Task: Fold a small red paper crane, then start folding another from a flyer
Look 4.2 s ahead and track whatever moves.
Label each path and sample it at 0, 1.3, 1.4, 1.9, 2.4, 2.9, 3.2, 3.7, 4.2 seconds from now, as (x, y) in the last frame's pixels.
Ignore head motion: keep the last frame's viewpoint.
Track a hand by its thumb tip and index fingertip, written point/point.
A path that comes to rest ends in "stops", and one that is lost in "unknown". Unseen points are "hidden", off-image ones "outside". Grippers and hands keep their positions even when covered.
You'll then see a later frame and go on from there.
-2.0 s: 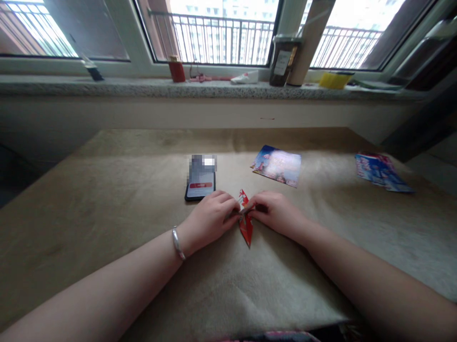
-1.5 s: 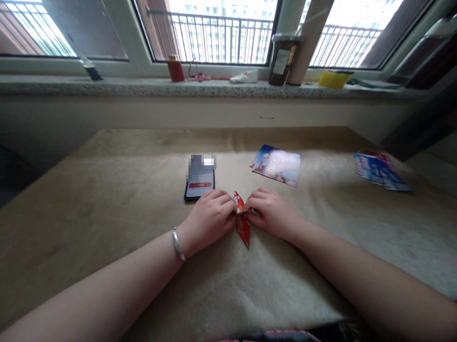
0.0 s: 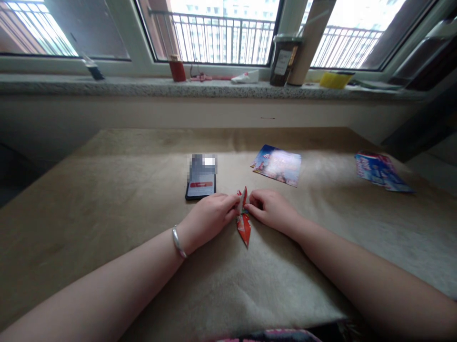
left hand: (237, 211)/(238, 209) (237, 216)/(246, 211) (236, 216)/(246, 210) (237, 218)/(246, 213) (237, 218)/(250, 210) (235, 219)/(247, 214) (229, 218)/(247, 215) stops
right hand: (247, 207)/(255, 211) (249, 203)/(249, 202) (250, 203)/(248, 201) (248, 204)/(245, 201) (252, 209)/(248, 212) (255, 210)/(247, 213) (255, 210)/(248, 213) (252, 213)/(251, 216) (257, 208)/(252, 210)

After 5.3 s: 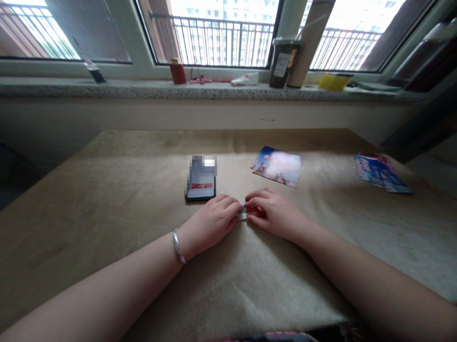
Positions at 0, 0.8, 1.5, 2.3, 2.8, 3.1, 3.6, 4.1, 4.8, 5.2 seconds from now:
right hand: (249, 217)/(246, 209) (250, 215)/(248, 213) (253, 214)/(251, 215) (257, 212)/(247, 214) (253, 211)/(245, 210) (249, 216)/(246, 214) (248, 219)/(246, 219) (248, 216)/(246, 219) (248, 215)/(252, 217) (251, 215)/(248, 215)

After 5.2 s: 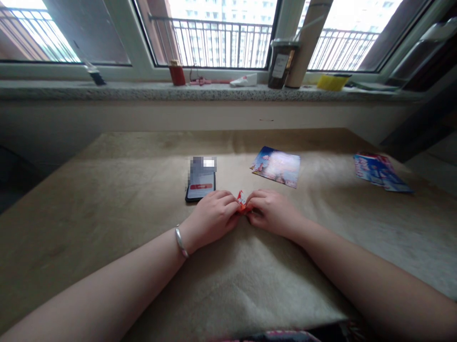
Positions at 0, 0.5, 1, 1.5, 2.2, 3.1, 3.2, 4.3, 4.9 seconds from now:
left hand: (238, 215)/(239, 214) (238, 214)/(240, 213) (239, 211)/(241, 213) (240, 208)/(239, 210) (239, 210)/(238, 209) (238, 213)/(239, 212) (236, 213)/(239, 212) (239, 211)/(236, 212) (239, 214)/(247, 209)
right hand: (250, 214)/(247, 214) (250, 215)/(247, 214) (249, 211)/(247, 211) (250, 209)/(248, 210) (248, 204)/(248, 208) (247, 212)/(242, 211) (248, 213)/(242, 210) (246, 203)/(250, 207) (247, 202)/(251, 203)

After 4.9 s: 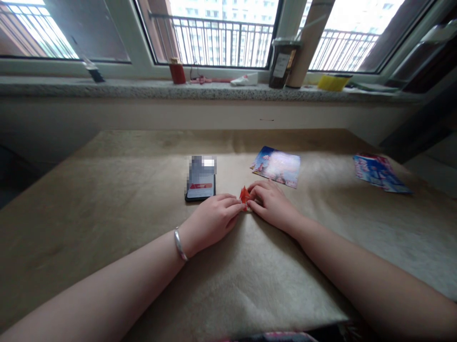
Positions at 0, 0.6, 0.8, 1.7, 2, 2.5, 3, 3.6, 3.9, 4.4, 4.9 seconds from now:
red folded paper: (245, 199) (245, 199) (245, 199) (246, 199) (246, 200) (247, 200) (247, 200) (248, 201) (248, 200) (248, 200) (247, 208)
right hand: (248, 202)/(251, 203) (249, 201)/(252, 199) (249, 202)/(250, 203) (249, 207)/(251, 205) (249, 207)/(252, 206) (249, 208)/(252, 208) (254, 209)/(253, 211) (257, 212)/(251, 212) (258, 214)/(253, 214) (257, 209)/(253, 211) (255, 207)/(251, 209)

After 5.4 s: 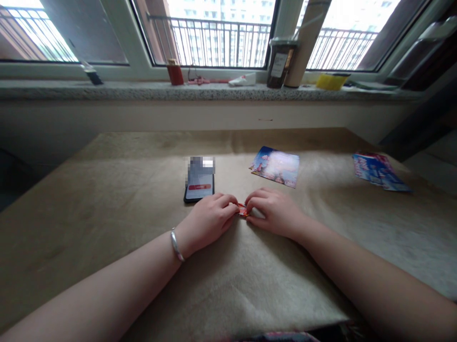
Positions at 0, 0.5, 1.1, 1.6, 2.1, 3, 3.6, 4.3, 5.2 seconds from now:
left hand: (237, 214)/(240, 213) (241, 218)/(240, 213) (239, 216)/(232, 217) (238, 214)/(232, 217) (236, 214)/(235, 216) (241, 218)/(238, 218) (239, 219)/(237, 223) (237, 214)/(238, 211) (238, 214)/(241, 214)

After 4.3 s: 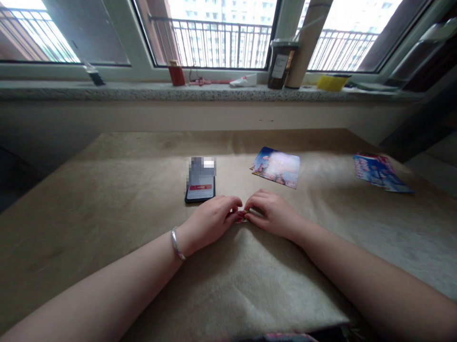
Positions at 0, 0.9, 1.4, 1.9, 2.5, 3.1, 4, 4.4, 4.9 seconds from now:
red folded paper: (241, 216) (242, 213) (242, 213) (242, 214) (242, 213) (244, 215) (243, 208) (241, 210) (243, 203)
left hand: (239, 214)/(240, 211) (240, 214)/(243, 214) (240, 215)/(242, 214) (234, 218)/(243, 217) (240, 220)/(241, 215) (240, 214)/(239, 215) (236, 206)/(235, 205) stops
right hand: (247, 216)/(247, 215) (246, 211)/(246, 213) (246, 213)/(245, 215) (246, 219)/(245, 218) (247, 215)/(246, 215) (247, 217)/(246, 216) (251, 209)/(253, 213) (250, 211)/(251, 215) (253, 205)/(255, 210)

